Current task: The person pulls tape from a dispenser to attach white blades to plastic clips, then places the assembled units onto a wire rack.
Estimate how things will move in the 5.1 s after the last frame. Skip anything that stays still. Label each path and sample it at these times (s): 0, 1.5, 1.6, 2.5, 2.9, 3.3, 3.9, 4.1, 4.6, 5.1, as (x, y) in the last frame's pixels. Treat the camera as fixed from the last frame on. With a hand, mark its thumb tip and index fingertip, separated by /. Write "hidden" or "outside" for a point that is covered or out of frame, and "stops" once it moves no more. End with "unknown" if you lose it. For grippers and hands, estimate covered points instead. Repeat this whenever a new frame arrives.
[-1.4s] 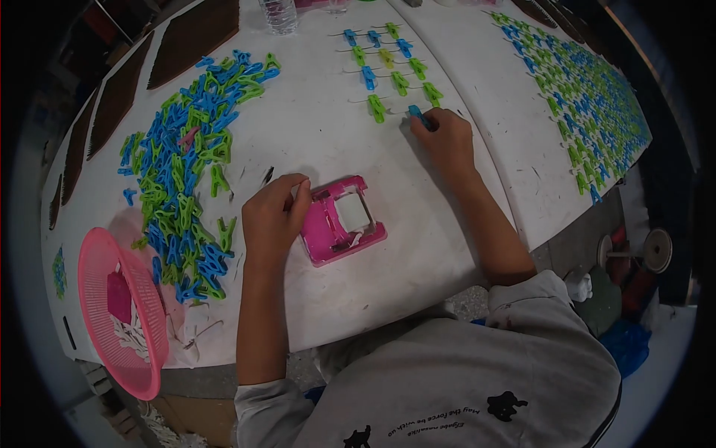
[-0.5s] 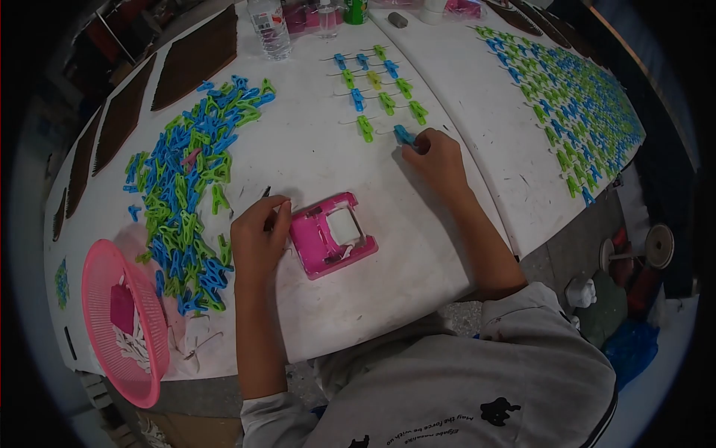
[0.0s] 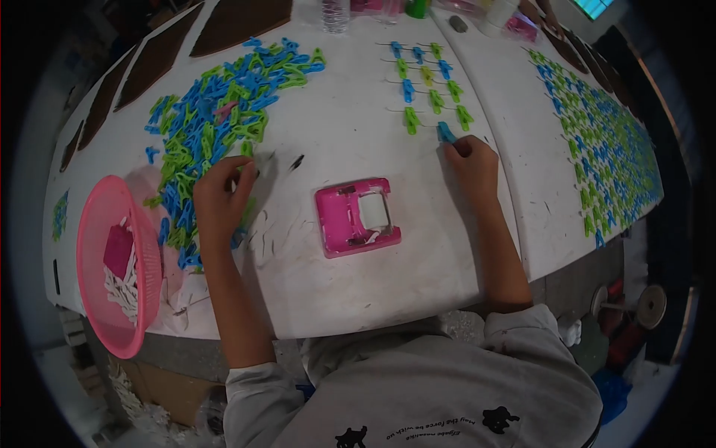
thin white blade: hidden (251, 211) (257, 216) (372, 207) (370, 203) (371, 203) (364, 201) (363, 202) (369, 205) (373, 203)
left hand: (249, 167)/(245, 162) (261, 224)/(253, 211) (258, 222)/(251, 209) (345, 227)/(346, 216) (355, 210)/(362, 198) (358, 207)/(365, 195) (353, 207)/(357, 193) (351, 209)/(356, 193) (350, 210)/(350, 198) (353, 210)/(351, 200)
right hand: (448, 148)/(456, 147) (432, 158)/(435, 157) (430, 159)/(433, 157) (398, 202)/(389, 191) (382, 206)/(379, 197) (381, 205)/(377, 196) (383, 205)/(377, 195) (383, 205)/(377, 196) (390, 205)/(381, 199) (394, 204)/(383, 198)

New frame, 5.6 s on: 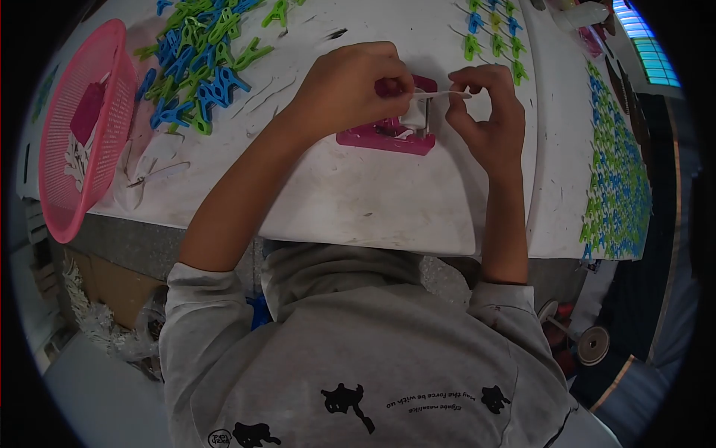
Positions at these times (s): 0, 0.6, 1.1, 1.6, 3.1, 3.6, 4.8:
green plastic clip: (252, 53) (252, 53) (252, 53) (252, 53) (461, 78) (441, 85) (431, 85)
thin white blade: (439, 94) (418, 77) (312, 1) (255, 2) (390, 27) (421, 46) (428, 59)
left hand: (401, 99)/(402, 89) (403, 95)/(402, 80) (320, 5)/outside (260, 14)/(255, 18) (379, 34)/(379, 30) (404, 57)/(406, 27) (411, 68)/(413, 39)
right hand: (452, 101)/(450, 78) (418, 83)/(416, 50) (529, 124)/(614, 90) (511, 76)/(579, 70) (486, 84)/(523, 54) (478, 87)/(497, 69) (461, 87)/(476, 61)

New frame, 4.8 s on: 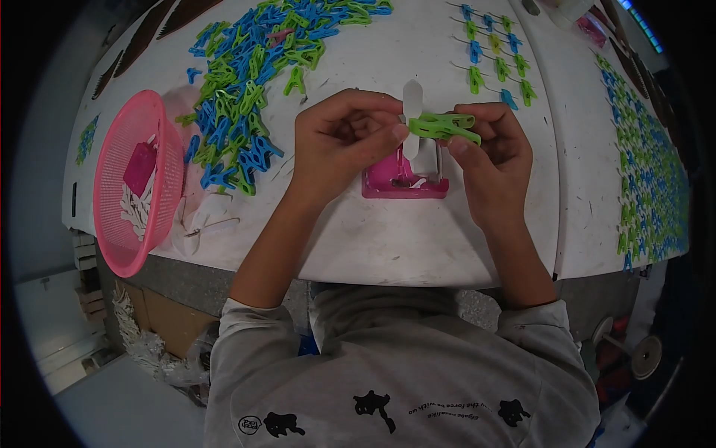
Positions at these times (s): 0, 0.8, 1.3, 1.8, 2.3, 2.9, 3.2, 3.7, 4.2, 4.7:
green plastic clip: (442, 128) (451, 134) (464, 127) (442, 137) (445, 145) (449, 151) (450, 155) (462, 158) (473, 152) (541, 136)
thin white blade: (412, 119) (422, 128) (427, 123) (417, 143) (421, 152) (427, 157) (430, 159) (446, 162) (458, 151) (539, 128)
left hand: (399, 131)/(394, 104) (406, 140)/(410, 118) (398, 132)/(404, 118) (370, 114)/(367, 112) (373, 117)/(369, 117) (371, 121)/(369, 119) (371, 124)/(370, 121) (364, 126)/(363, 125) (360, 128)/(358, 125) (376, 120)/(374, 116)
right hand: (445, 138)/(456, 108) (431, 147)/(429, 129) (434, 147)/(432, 126) (425, 150)/(421, 133) (434, 153)/(425, 136) (441, 160)/(430, 145) (446, 162)/(434, 146) (462, 162)/(453, 149) (475, 162)/(467, 145) (540, 139)/(541, 142)

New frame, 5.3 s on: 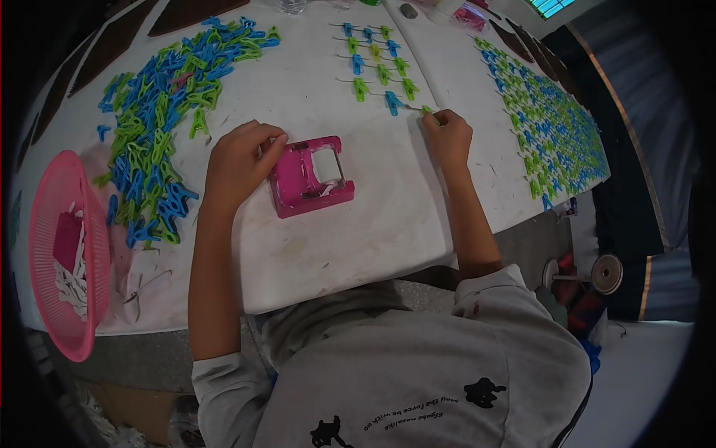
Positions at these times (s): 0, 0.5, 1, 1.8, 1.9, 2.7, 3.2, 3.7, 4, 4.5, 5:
left hand: (281, 140)/(279, 140) (283, 142)/(280, 140) (285, 141)/(281, 138) (283, 140)/(280, 138) (283, 140)/(279, 138) (266, 131)/(263, 130) (255, 125)/(251, 123) stops
right hand: (427, 116)/(434, 120) (422, 115)/(430, 120) (424, 127)/(433, 131) (421, 123)/(427, 126) (420, 122)/(426, 125) (419, 123)/(427, 126) (429, 116)/(443, 112) (357, 125)/(366, 103) (353, 122)/(365, 101) (348, 122)/(364, 102) (346, 121)/(365, 102)

